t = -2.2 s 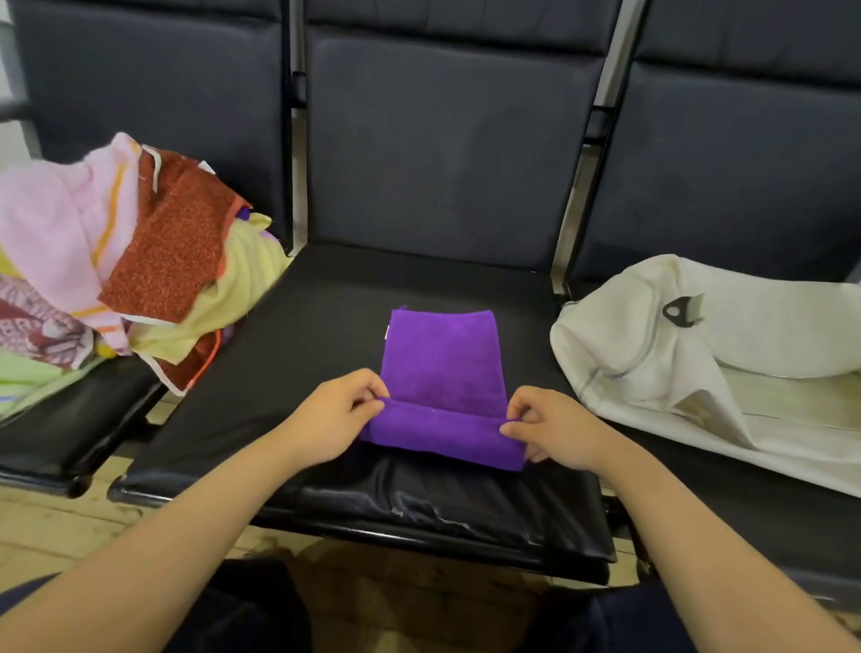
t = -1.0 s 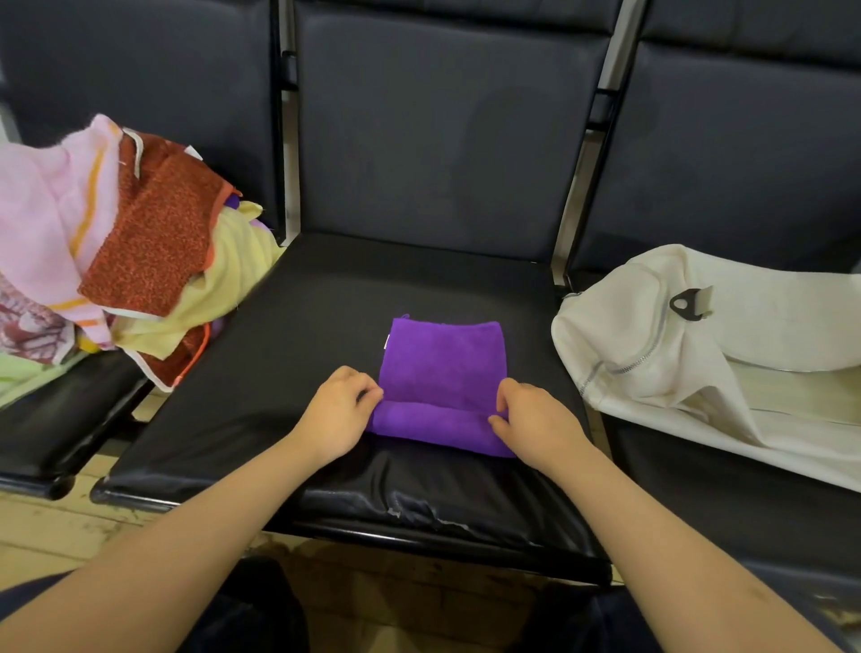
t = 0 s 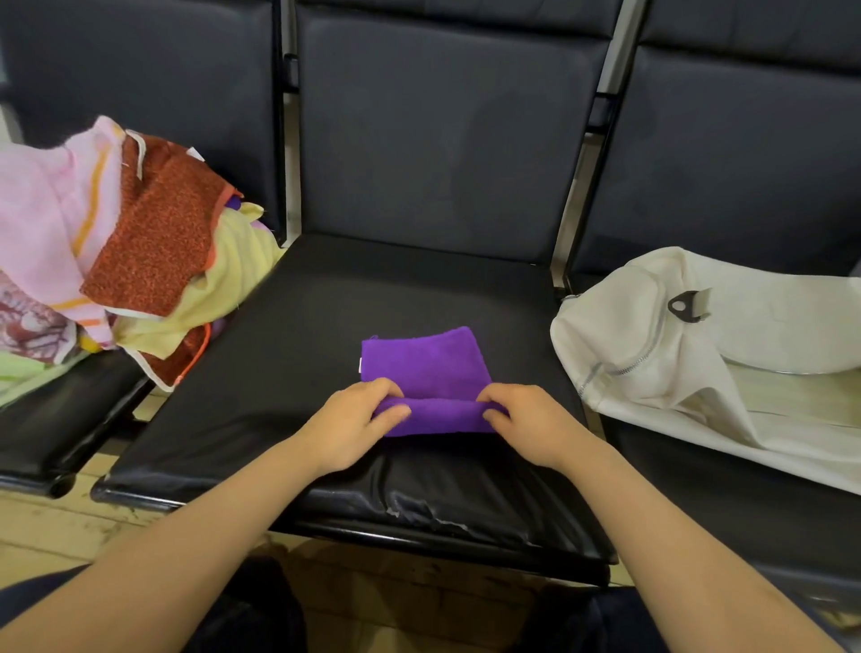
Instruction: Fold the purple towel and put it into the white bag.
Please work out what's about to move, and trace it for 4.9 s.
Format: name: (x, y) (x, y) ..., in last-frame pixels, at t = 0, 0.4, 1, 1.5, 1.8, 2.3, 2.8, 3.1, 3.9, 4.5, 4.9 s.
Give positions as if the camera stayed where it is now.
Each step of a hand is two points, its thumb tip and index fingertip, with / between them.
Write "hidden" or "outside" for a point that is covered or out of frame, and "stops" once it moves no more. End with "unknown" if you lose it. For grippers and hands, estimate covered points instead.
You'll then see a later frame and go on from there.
purple towel: (429, 386) (437, 397) (434, 391) (429, 419) (427, 415) (432, 412) (467, 409) (577, 350) (760, 345) (735, 342) (661, 342)
white bag: (727, 364) (727, 364) (727, 364) (727, 364) (727, 364) (727, 364) (727, 364) (727, 364) (734, 380) (746, 378) (750, 380)
left hand: (407, 412)/(403, 400) (384, 398)/(388, 393) (382, 411)/(390, 398) (376, 387)/(357, 380) (399, 413)/(396, 392) (399, 370)/(392, 356) (443, 318)/(434, 327) (556, 243)/(538, 271) (687, 328)/(690, 299) (688, 311)/(718, 244) (695, 319)/(726, 260)
right hand: (482, 407)/(474, 405) (488, 412)/(484, 396) (483, 426)/(473, 401) (477, 410)/(486, 406) (451, 421)/(458, 398) (462, 400)/(473, 421) (457, 387)/(458, 387) (576, 318)/(574, 324) (767, 334)/(800, 327) (741, 320)/(749, 299) (669, 336)/(666, 316)

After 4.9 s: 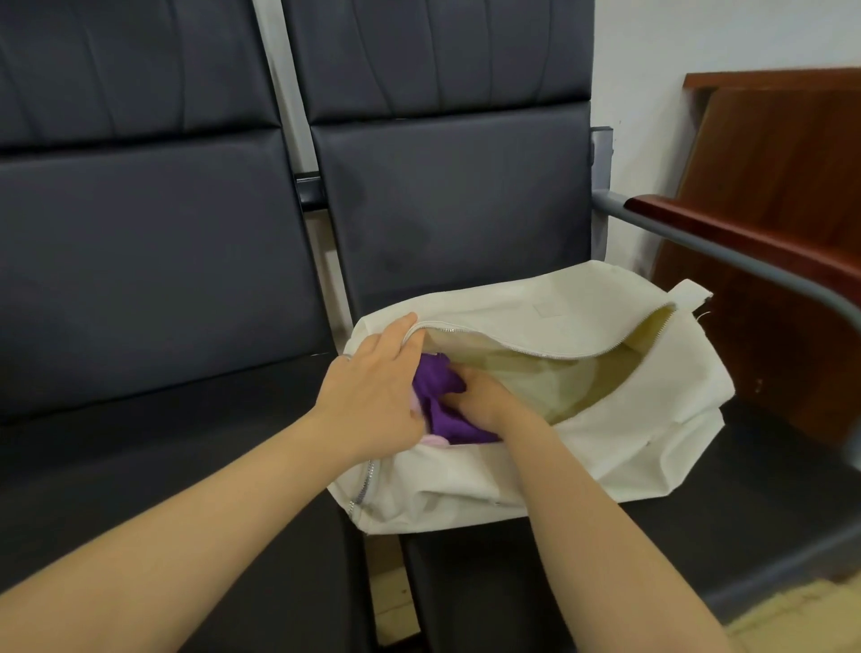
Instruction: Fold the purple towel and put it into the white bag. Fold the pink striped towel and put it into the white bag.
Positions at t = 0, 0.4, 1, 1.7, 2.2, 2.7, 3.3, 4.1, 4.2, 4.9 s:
purple towel: (441, 400) (439, 382) hidden hidden hidden hidden hidden hidden hidden hidden
pink striped towel: outside outside outside outside outside outside (105, 577) (202, 604) (166, 629) (146, 630)
white bag: (535, 401) (536, 401) (401, 473) stops
left hand: (416, 395)/(425, 319) (424, 405)/(429, 329) (363, 402)/(356, 350) outside outside outside outside outside outside outside
right hand: (441, 394)/(440, 369) (422, 417)/(423, 378) (352, 380)/(354, 373) outside outside unknown

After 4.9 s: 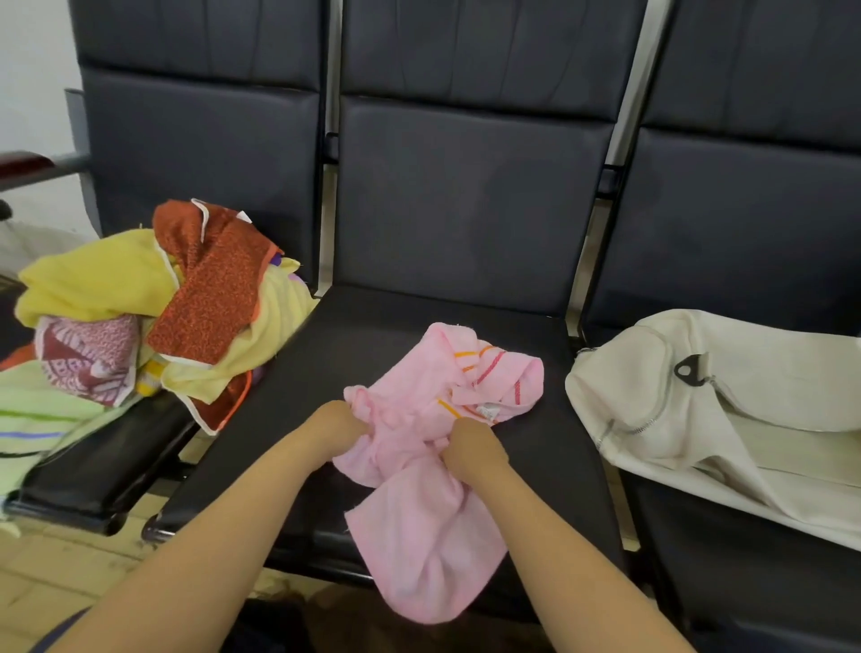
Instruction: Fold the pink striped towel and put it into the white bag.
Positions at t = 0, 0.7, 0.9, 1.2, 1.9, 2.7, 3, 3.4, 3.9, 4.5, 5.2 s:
pink striped towel: (424, 451) (462, 300) (462, 305) (455, 302) (452, 349) (460, 298) (480, 275) (485, 362) (462, 290) (473, 300) (488, 384)
left hand: (355, 407)/(361, 428) (297, 183)/(309, 177) (303, 163)/(322, 149) (281, 178)/(288, 153) (303, 167)/(300, 172) (262, 97)/(265, 103) (258, 69)/(255, 87) (420, 143)/(420, 147) (443, 136)/(496, 93) (415, 150)/(404, 122) (416, 164)/(416, 168)
right hand: (446, 446)/(452, 455) (683, 161)/(674, 123) (668, 138)/(660, 141) (670, 192)/(654, 151) (647, 218)/(647, 220) (697, 163)/(696, 167) (742, 111)/(730, 120) (581, 137)/(602, 172) (519, 98)/(512, 86) (576, 116)/(583, 119) (592, 168)/(589, 176)

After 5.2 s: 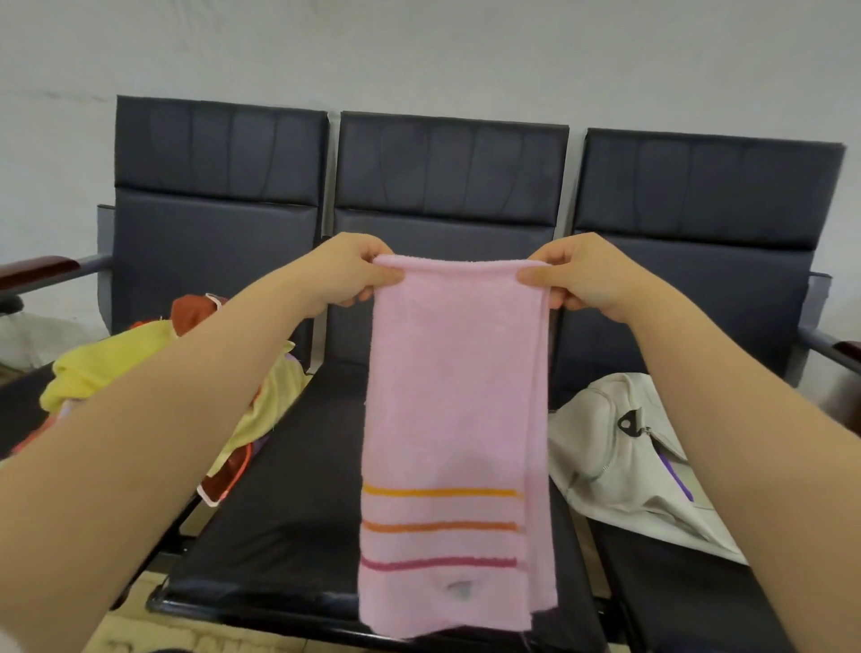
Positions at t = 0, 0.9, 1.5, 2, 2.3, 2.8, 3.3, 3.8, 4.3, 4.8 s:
pink striped towel: (457, 438) (434, 498) (432, 506) (432, 505) (432, 498) (432, 517) (432, 530) (431, 522) (434, 536) (457, 567)
left hand: (397, 274)/(397, 277) (368, 573)/(379, 553) (381, 493)/(372, 511) (393, 544)/(389, 519) (376, 531)/(374, 538) (391, 524)/(379, 529) (383, 513)/(373, 528) (387, 547)/(387, 510) (391, 503)/(388, 486) (415, 549)/(449, 503)
right hand: (522, 275)/(521, 280) (503, 601)/(490, 585) (492, 527)/(490, 533) (465, 546)/(474, 523) (478, 540)/(468, 538) (471, 529)/(479, 519) (484, 527)/(480, 527) (470, 568)/(470, 528) (475, 520)/(462, 511) (453, 535)/(461, 556)

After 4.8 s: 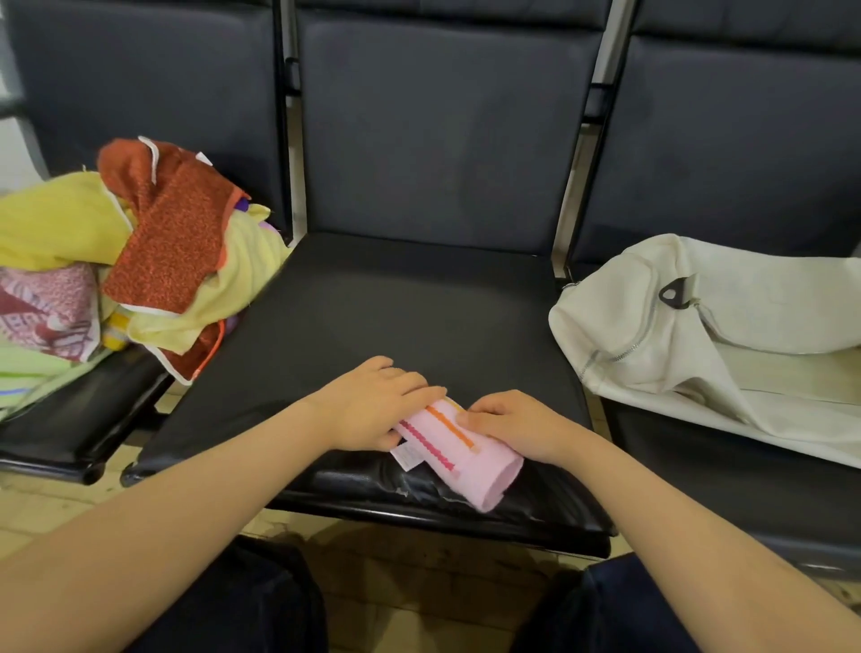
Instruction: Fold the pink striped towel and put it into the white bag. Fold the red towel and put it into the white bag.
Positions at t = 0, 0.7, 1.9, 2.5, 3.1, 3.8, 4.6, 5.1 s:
pink striped towel: (455, 448) (591, 361) (791, 324) (736, 342) (752, 347) stops
red leaf-patterned towel: (168, 226) (168, 226) (168, 226) (168, 226) (168, 226) (168, 226) (417, 190) (425, 401)
white bag: (722, 342) (722, 342) (761, 357) (796, 349) (729, 338) stops
left hand: (410, 428)/(448, 382) (522, 346)/(568, 302) (704, 259)/(730, 231) (702, 272)/(727, 253) (656, 242)/(657, 203) (177, 283)/(124, 239) (363, 229)/(338, 175) (367, 305)/(340, 305)
right hand: (452, 415)/(460, 434) (581, 314)/(566, 325) (792, 287)/(787, 266) (733, 314)/(732, 305) (671, 232)/(657, 234) (209, 296)/(228, 299) (386, 30)/(377, 55) (467, 310)/(485, 325)

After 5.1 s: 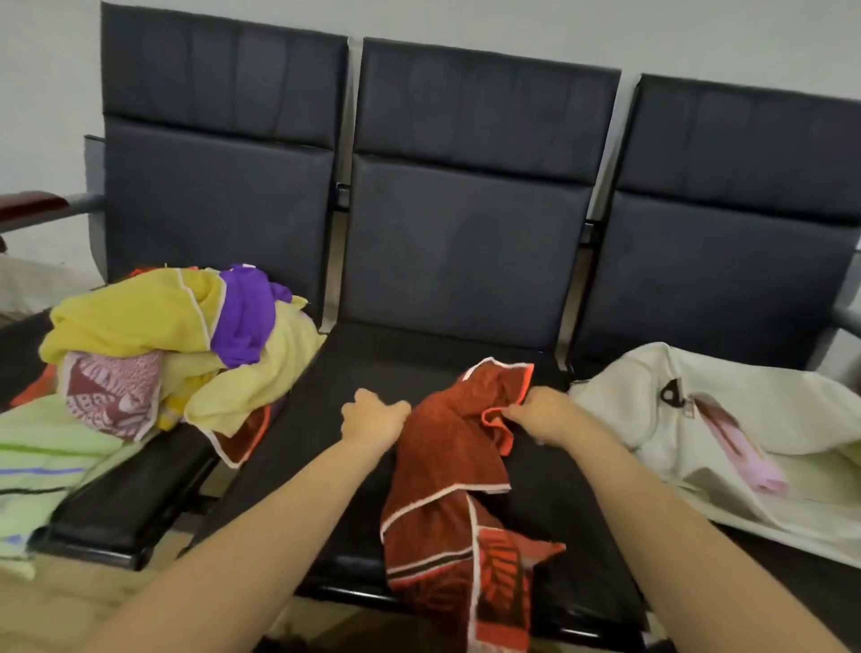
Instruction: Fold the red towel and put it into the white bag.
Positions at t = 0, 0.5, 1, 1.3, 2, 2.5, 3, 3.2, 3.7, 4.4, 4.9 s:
red leaf-patterned towel: (455, 491) (451, 498) (451, 514) (441, 533) (448, 524) (468, 329) (481, 342) (480, 366) (491, 318) (484, 382) (477, 301)
left hand: (413, 400)/(383, 398) (387, 423)/(397, 439) (376, 472)/(366, 433) (399, 428)/(390, 447) (383, 469)/(375, 477) (336, 227)/(341, 220) (348, 210)/(364, 196) (348, 195)/(366, 180) (352, 185)/(355, 173) (382, 198)/(393, 196) (510, 184)/(551, 159)
right hand: (500, 408)/(517, 423) (472, 480)/(474, 478) (467, 495)/(489, 507) (471, 515)/(464, 504) (498, 469)/(485, 464) (647, 246)/(648, 230) (675, 236)/(676, 213) (680, 288)/(648, 274) (706, 210)/(693, 208) (647, 198)/(659, 227) (553, 167)/(557, 158)

